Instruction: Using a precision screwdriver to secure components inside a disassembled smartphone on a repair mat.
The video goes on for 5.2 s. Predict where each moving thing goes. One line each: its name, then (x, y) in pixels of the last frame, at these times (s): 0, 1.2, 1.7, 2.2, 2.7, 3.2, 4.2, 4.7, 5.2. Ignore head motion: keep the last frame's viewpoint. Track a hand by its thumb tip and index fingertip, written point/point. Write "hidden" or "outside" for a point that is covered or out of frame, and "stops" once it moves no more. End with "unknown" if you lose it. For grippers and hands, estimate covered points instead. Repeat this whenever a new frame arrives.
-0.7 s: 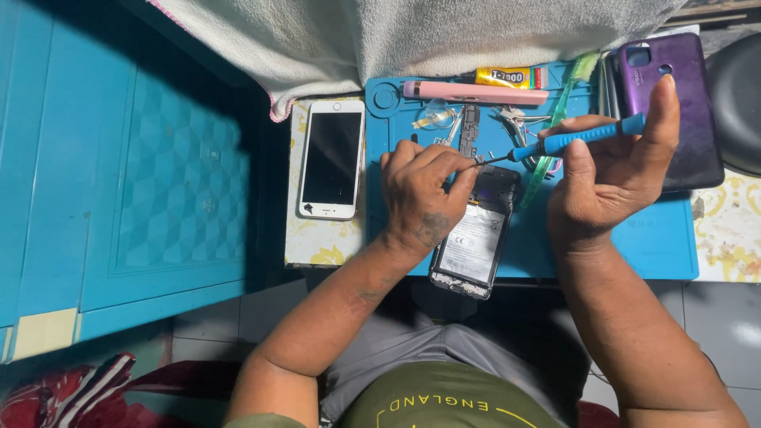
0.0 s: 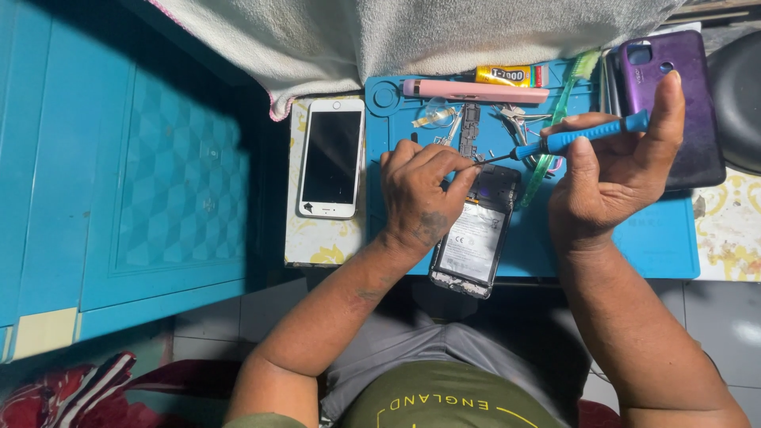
blue precision screwdriver: (571, 139) (576, 139) (575, 140) (576, 141) (586, 133) (583, 130) (541, 139) (539, 128) (537, 123)
left hand: (476, 167)/(464, 177) (483, 169)/(475, 168) (480, 170)/(472, 169) (484, 171)/(475, 166) (486, 175)/(468, 165) (504, 239)/(476, 189) (489, 238)/(483, 202) (495, 242)/(476, 189) (490, 239)/(475, 192)
right hand: (584, 136)/(671, 90) (592, 137)/(683, 86) (588, 138)/(680, 92) (590, 137)/(684, 93) (603, 126)/(706, 75) (600, 127)/(699, 74) (551, 134)/(621, 82) (547, 117)/(622, 57) (544, 110)/(613, 52)

